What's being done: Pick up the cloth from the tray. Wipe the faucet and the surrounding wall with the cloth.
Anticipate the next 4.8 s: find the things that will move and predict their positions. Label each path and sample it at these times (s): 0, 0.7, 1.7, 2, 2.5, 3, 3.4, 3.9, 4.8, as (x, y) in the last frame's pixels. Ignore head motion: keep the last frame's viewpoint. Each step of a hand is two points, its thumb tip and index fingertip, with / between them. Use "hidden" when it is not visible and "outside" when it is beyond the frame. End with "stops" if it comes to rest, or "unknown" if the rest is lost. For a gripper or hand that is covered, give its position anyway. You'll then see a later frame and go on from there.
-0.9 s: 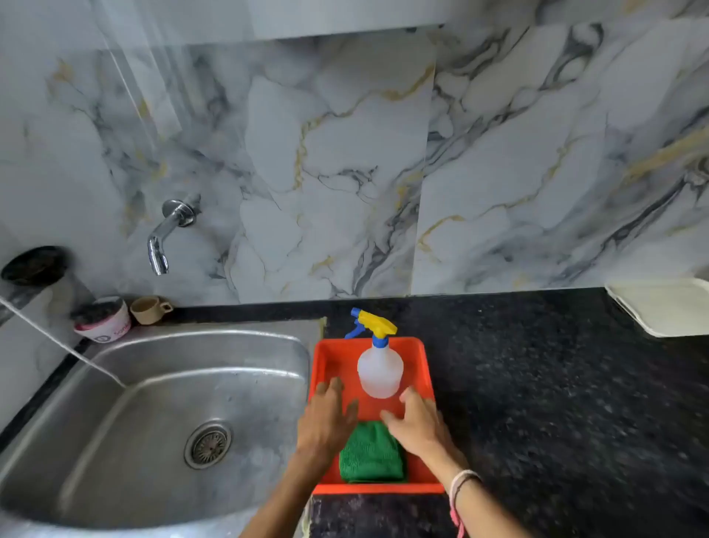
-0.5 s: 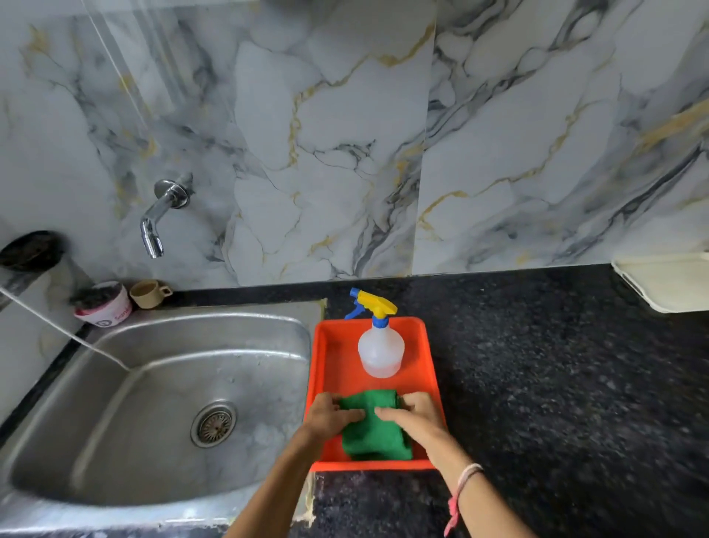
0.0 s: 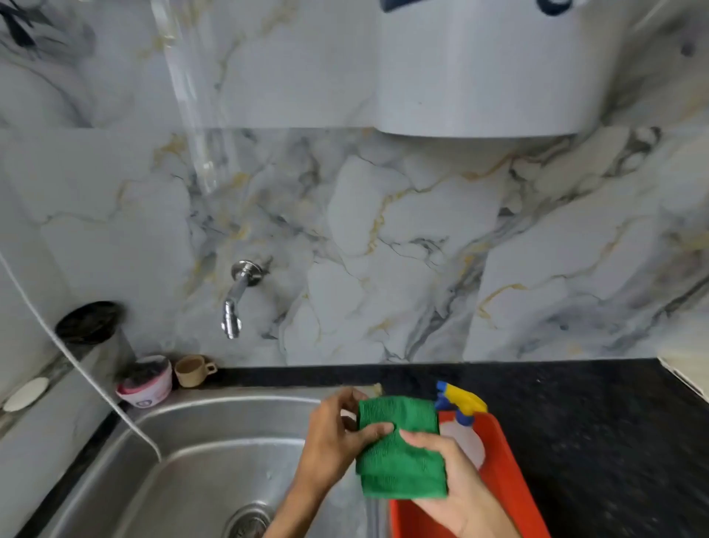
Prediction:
green cloth: (401, 447) (228, 274) (232, 297) (267, 270) (218, 293) (226, 308) (248, 336) (226, 326) (223, 303)
left hand: (393, 427)/(372, 414) (211, 232)/(196, 203) (216, 238)/(197, 207) stops
right hand: (391, 446)/(372, 428) (241, 284)/(222, 271) (239, 300)/(231, 299) (265, 271)/(266, 254) (211, 268)/(227, 267) (207, 327)/(238, 278) (268, 294)/(226, 315) (210, 313)/(203, 315) (207, 326)/(226, 289)

